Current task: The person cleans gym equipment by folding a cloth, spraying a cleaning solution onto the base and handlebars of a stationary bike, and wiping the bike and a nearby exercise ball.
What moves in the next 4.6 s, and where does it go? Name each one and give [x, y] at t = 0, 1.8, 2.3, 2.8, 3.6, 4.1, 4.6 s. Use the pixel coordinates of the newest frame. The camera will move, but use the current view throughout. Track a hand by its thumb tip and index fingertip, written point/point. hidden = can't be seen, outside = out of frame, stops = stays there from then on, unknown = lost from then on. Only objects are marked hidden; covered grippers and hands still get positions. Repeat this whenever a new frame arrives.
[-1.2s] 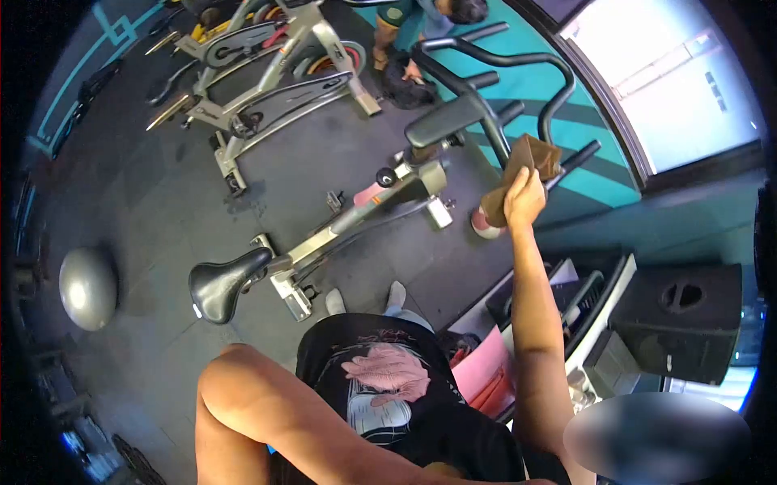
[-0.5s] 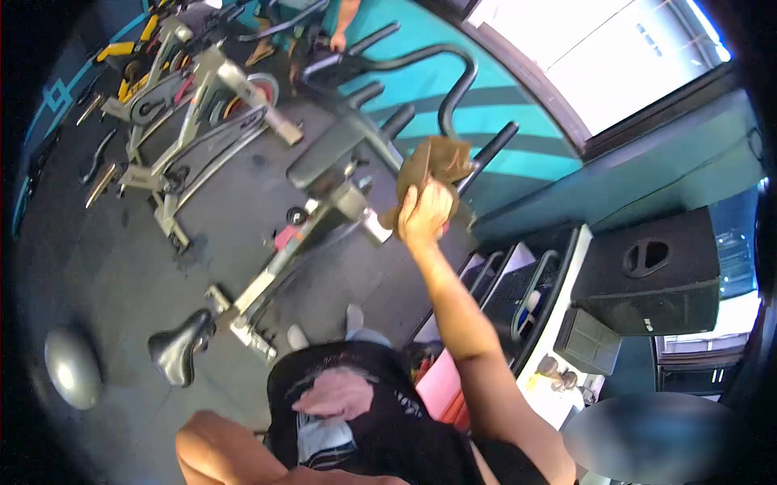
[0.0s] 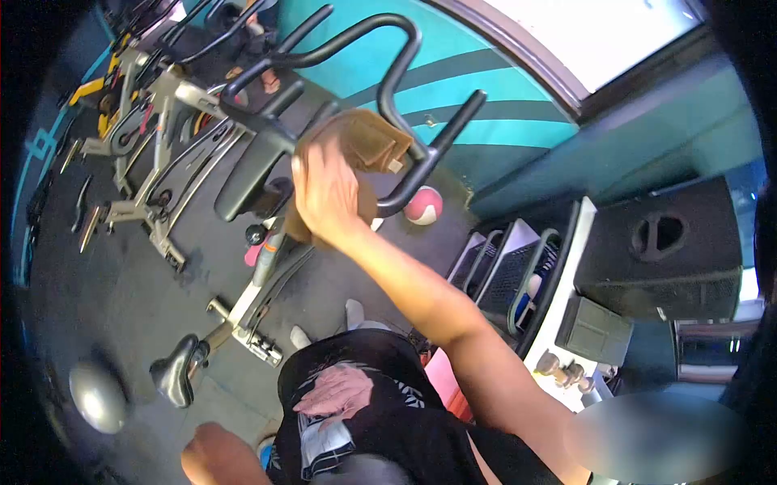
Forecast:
brown cleaning cloth: [352, 155] hidden hidden [336, 171] [337, 182] [335, 190] [327, 199]

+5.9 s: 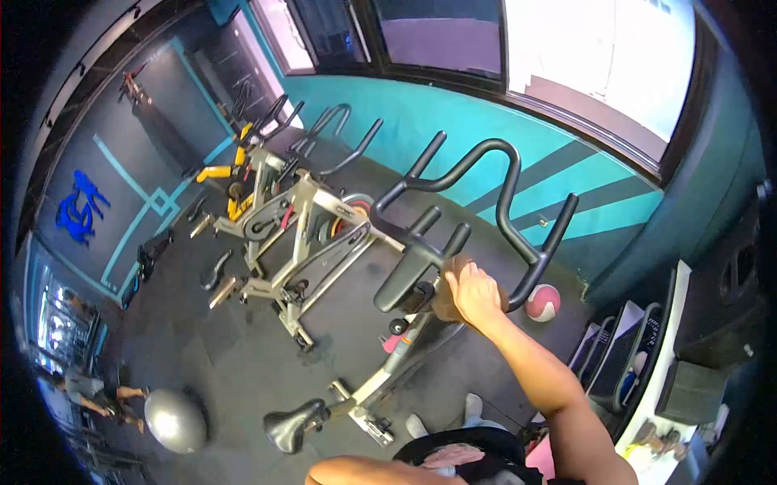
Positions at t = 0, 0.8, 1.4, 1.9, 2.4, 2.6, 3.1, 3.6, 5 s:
brown cleaning cloth: [456, 289] [486, 289] [473, 301] [465, 296] [488, 298] [454, 285] [550, 270] [521, 232] [603, 235]
grey spray bottle: hidden [396, 479] [367, 475] [351, 482] hidden hidden hidden hidden hidden
left hand: outside [396, 478]/[392, 473] [372, 472]/[379, 466] [363, 472]/[367, 468] [369, 472]/[367, 466] [371, 454]/[367, 447] [399, 469]/[391, 463] [412, 453]/[404, 452] outside
right hand: [456, 289]/[469, 279] [472, 295]/[480, 284] [473, 285]/[479, 276] [446, 275]/[471, 261] [482, 317]/[496, 289] [446, 262]/[462, 273] [592, 248]/[571, 264] [504, 244]/[510, 222] [587, 221]/[587, 216]

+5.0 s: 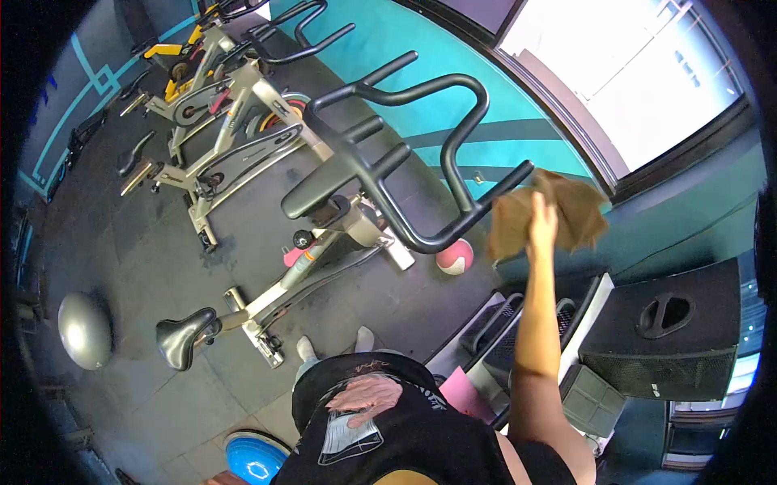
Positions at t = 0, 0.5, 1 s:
brown cleaning cloth: [549, 215] [502, 220] [438, 228]

